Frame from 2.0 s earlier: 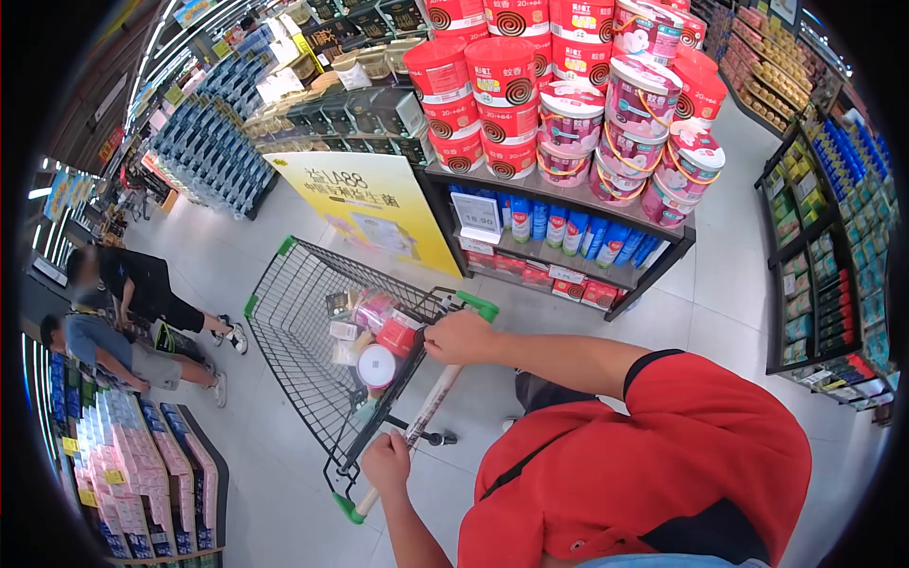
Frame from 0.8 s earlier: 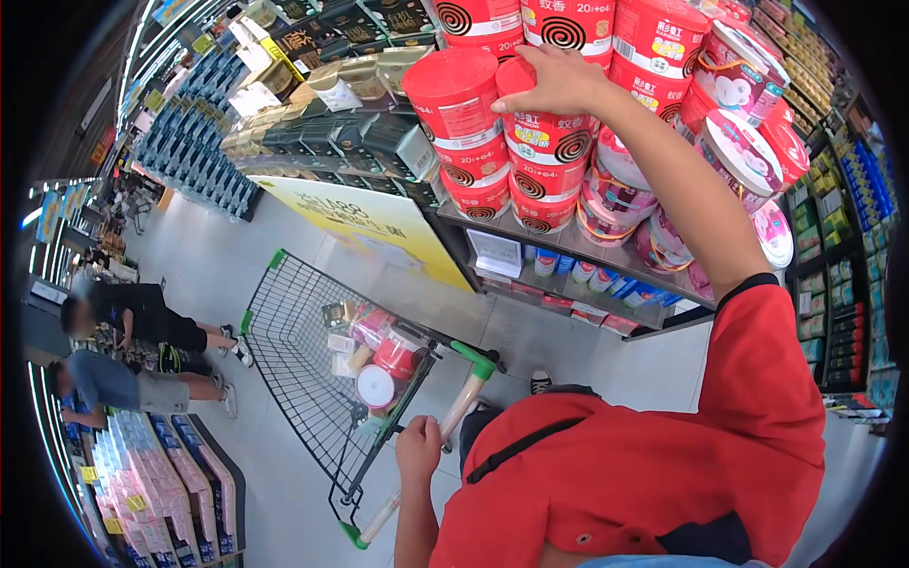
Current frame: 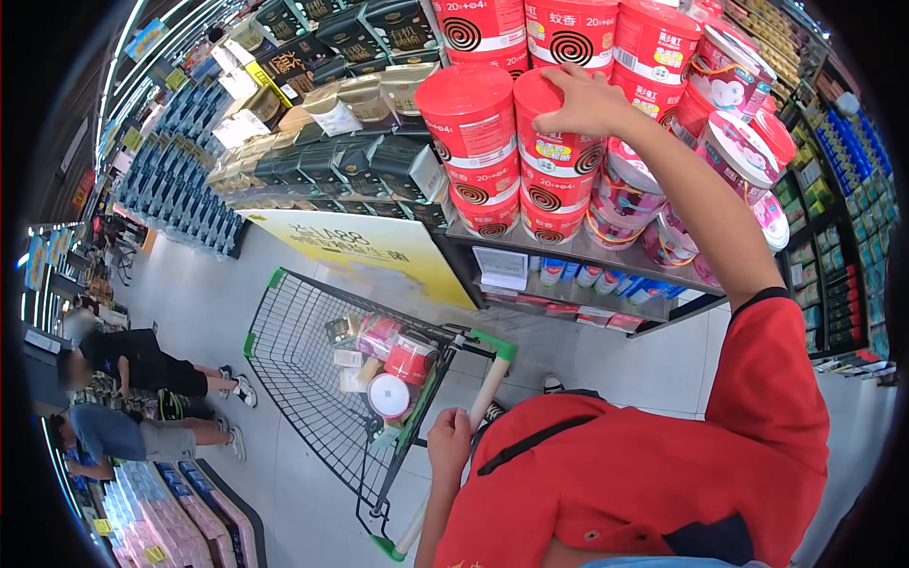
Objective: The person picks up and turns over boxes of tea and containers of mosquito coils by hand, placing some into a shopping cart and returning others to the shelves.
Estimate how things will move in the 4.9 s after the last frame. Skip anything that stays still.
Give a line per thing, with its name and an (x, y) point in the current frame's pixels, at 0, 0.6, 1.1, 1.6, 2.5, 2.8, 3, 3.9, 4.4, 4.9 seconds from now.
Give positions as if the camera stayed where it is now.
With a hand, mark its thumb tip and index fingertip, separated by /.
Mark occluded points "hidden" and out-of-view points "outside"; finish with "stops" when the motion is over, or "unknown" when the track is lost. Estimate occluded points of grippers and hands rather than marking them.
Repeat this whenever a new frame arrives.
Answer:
black wire shopping cart with green corners: (355, 381) (356, 393) (356, 393) (356, 393) (356, 393) (356, 393) (356, 393) (358, 383) (352, 363) (353, 343)
red mosquito coil tub: (562, 125) (559, 108) (476, 324) (461, 319) (486, 319) (495, 325) (488, 357) (334, 418) (351, 396) (366, 393)
left hand: (460, 412)/(459, 414) (465, 413)/(455, 404) (456, 392)/(454, 341) (504, 391)/(405, 364) (546, 391)/(471, 359) (516, 427)/(461, 358) (416, 422)/(460, 370) (305, 431)/(318, 423) (329, 389)/(337, 391) (353, 388)/(355, 391)
right hand: (543, 132)/(548, 70) (566, 98)/(551, 38) (557, 341)/(413, 269) (496, 256)/(452, 277) (544, 272)/(502, 291) (553, 272)/(512, 289) (531, 328)/(477, 316) (446, 373)/(442, 357) (446, 359)/(443, 352) (456, 346)/(455, 344)

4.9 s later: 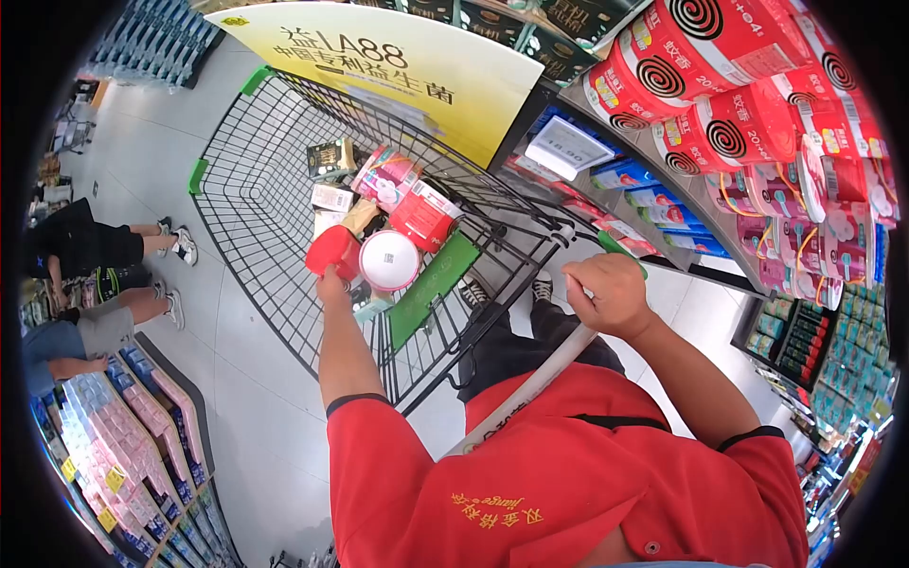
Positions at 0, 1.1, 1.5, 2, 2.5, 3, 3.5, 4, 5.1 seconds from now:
black wire shopping cart with green corners: (369, 220) (352, 227) (361, 230) (354, 250) (338, 287) (331, 301) (327, 293) (331, 288) (315, 380)
red mosquito coil tub: (334, 254) (319, 268) stops
left hand: (330, 261)/(331, 262) (409, 434)/(397, 418) (423, 430)/(413, 418) (398, 446)/(391, 433) (354, 474)/(348, 459) (304, 477)/(300, 466) (270, 462)/(269, 452) (275, 463)/(276, 455) (195, 440)/(197, 433)
right hand: (572, 279)/(572, 278) (558, 242)/(564, 240) (560, 249)/(565, 244) (542, 300)/(549, 290) (490, 391)/(505, 373) (432, 458)/(460, 442) (396, 498)/(418, 489) (395, 492)/(415, 490) (300, 526)/(321, 522)

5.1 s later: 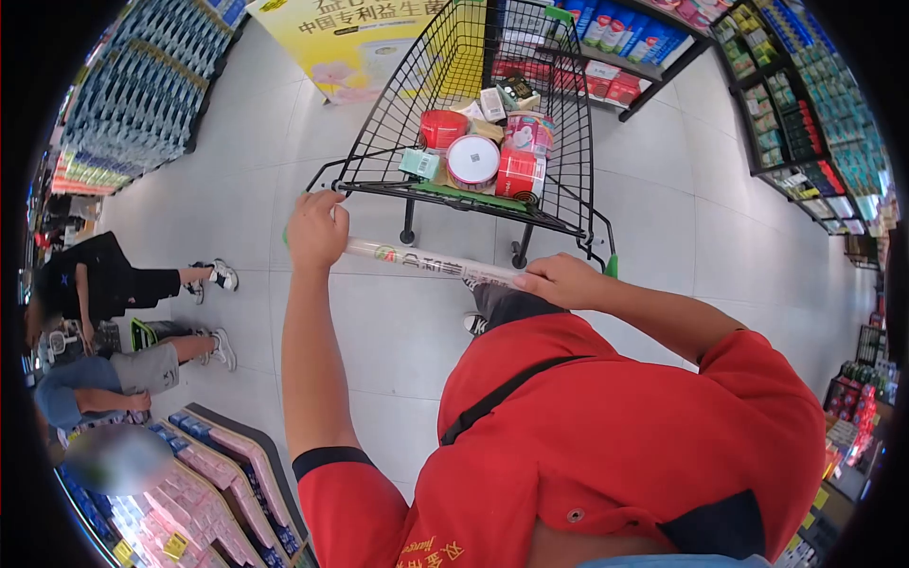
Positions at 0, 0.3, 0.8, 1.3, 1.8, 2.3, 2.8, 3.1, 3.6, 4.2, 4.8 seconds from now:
black wire shopping cart with green corners: (480, 128) (418, 132) (390, 126) (369, 115) (347, 88) (323, 74) (317, 52) (321, 32) (316, 19) (298, 41) (301, 69)
left hand: (337, 205)/(340, 200) (297, 192)/(301, 186) (285, 171)/(291, 166) (257, 172)/(256, 154) (238, 281)/(239, 280) (222, 232)/(225, 237) (206, 204)/(208, 208) (203, 163)/(206, 166) (213, 130)/(214, 133) (235, 49)/(246, 32) (213, 97)/(219, 90)
right hand: (518, 281)/(536, 291) (437, 286)/(459, 301) (369, 275)/(388, 283) (309, 225)/(326, 223) (300, 140)/(320, 137) (271, 87)/(290, 83) (251, 76)/(268, 73) (252, 62)/(268, 60) (249, 67)/(261, 65) (217, 101)/(223, 109) (220, 128)/(221, 143)

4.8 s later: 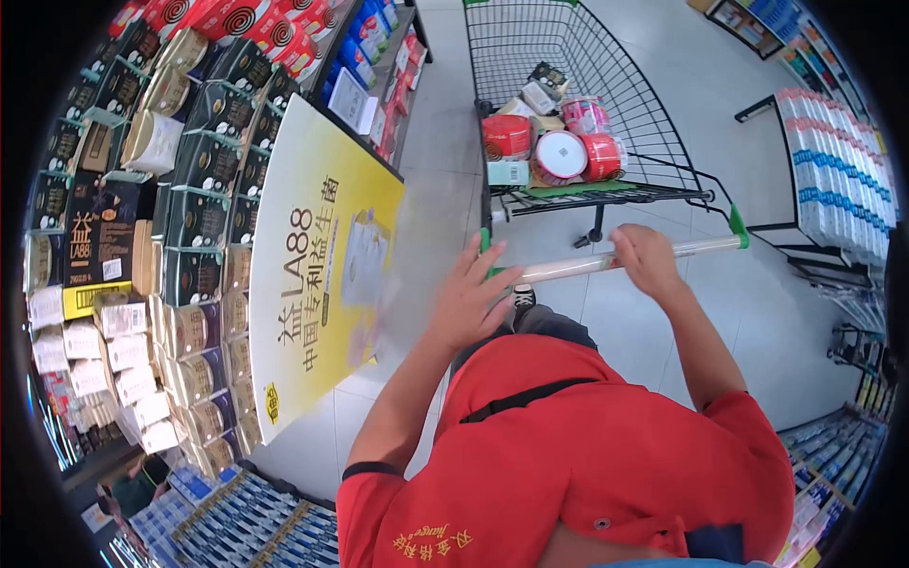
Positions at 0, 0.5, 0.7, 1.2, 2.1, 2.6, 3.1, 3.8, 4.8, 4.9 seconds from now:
black wire shopping cart with green corners: (561, 116) (679, 110) (675, 97) (586, 93) (570, 63) (584, 111) (382, 173) stops
white and gold packet: (537, 98) (537, 98) (537, 98) (537, 98) (537, 98) (537, 98) (537, 98) (530, 149) (324, 276) (261, 296)
left hand: (505, 295)/(515, 267) (439, 304)/(432, 287) (399, 348)/(394, 343) (387, 310)/(384, 306) (375, 290)/(373, 292) (398, 255)/(396, 256) (395, 318)/(392, 321) (381, 340)/(381, 339) (299, 300)/(279, 268) (222, 329)/(226, 299)
right hand: (614, 236)/(621, 249) (600, 244)/(611, 256) (625, 265)/(638, 273) (660, 302)/(674, 305) (521, 163)/(534, 151) (505, 191)/(508, 177) (533, 176)/(532, 161) (533, 142)/(539, 147) (298, 259)/(277, 225) (229, 270)/(220, 225)

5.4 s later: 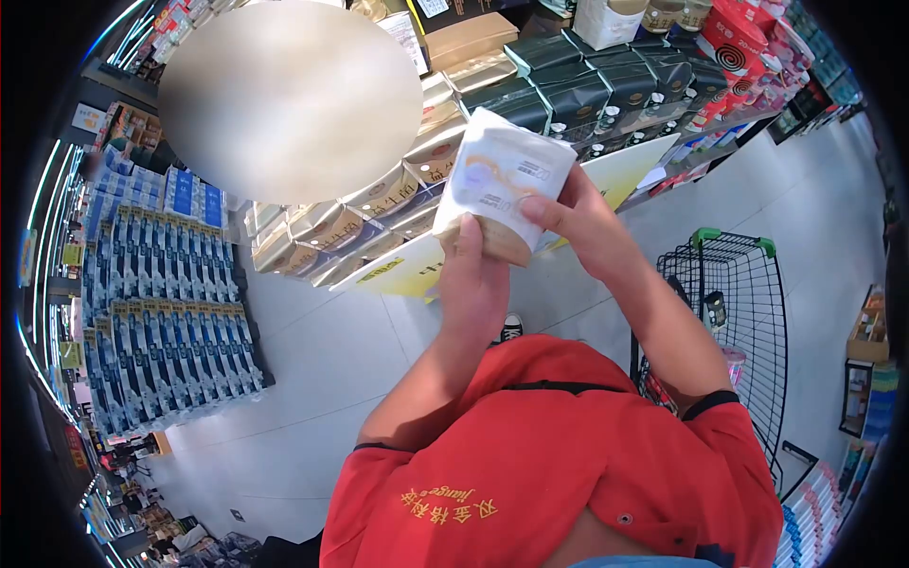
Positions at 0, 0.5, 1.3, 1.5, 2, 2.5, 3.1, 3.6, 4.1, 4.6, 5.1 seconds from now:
black wire shopping cart with green corners: (721, 348) (721, 348) (721, 348) (721, 348) (721, 348) (723, 369) (716, 367) (725, 367) (732, 368) (713, 360) (713, 338)
white and gold packet: (501, 185) (439, 166) (509, 151) (501, 24) (458, 32) (449, 30) (449, 38) (447, 25) stops
pink tub with white lid and orange handle: (731, 365) (731, 365) (731, 365) (731, 365) (731, 365) (731, 365) (731, 365) (731, 365) (731, 365) (731, 365) (692, 327)
left hand: (453, 217)/(480, 181) (396, 184)/(397, 147) (482, 151)/(500, 73) (450, 30)/outside (440, 23)/outside (438, 13)/outside (433, 22)/(463, 14) (568, 25)/(605, 3) (657, 318)/(667, 306) (614, 320)/(617, 307) (610, 317)/(619, 306)
right hand: (528, 196)/(531, 144) (503, 176)/(502, 138) (505, 237)/(502, 203) (527, 268)/(522, 236) (653, 318)/(647, 309) (705, 341)/(722, 335) (688, 341)/(696, 346) (678, 346)/(685, 356) (638, 379)/(648, 378) (690, 364)/(691, 364) (687, 316)/(706, 316)

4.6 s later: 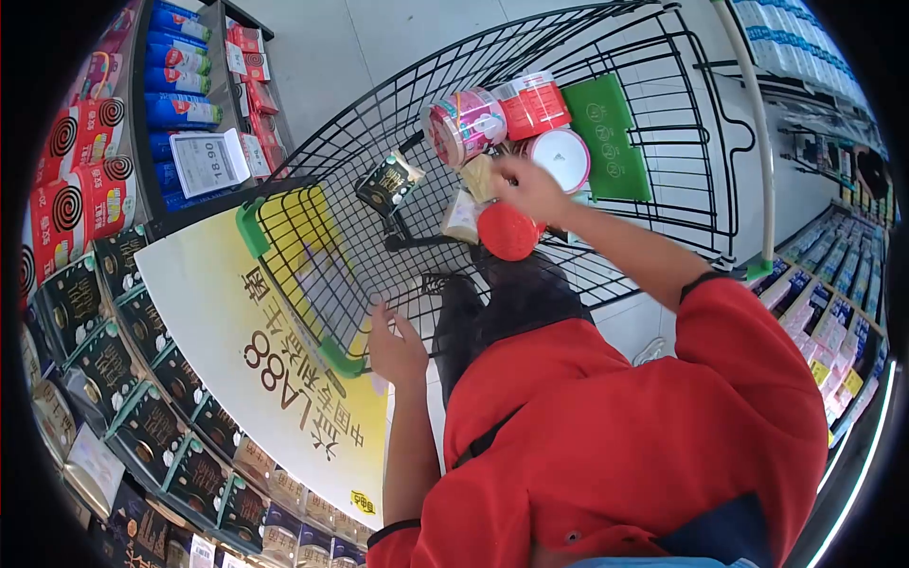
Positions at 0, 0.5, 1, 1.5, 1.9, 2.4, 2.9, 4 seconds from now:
black wire shopping cart with green corners: (490, 185) (442, 197) (418, 236) (430, 368) stops
pink tub with white lid and orange handle: (464, 126) (435, 126) (426, 175) (432, 313) outside outside outside outside
left hand: (398, 318)/(382, 304) (393, 327)/(379, 308) (400, 324)/(385, 310) (418, 368)/(354, 332) (415, 531)/(300, 557) outside outside outside
right hand: (490, 192)/(493, 174) (418, 142)/(426, 103) (437, 164)/(434, 128) (487, 256)/(457, 233) (359, 561)/(311, 500) outside outside outside

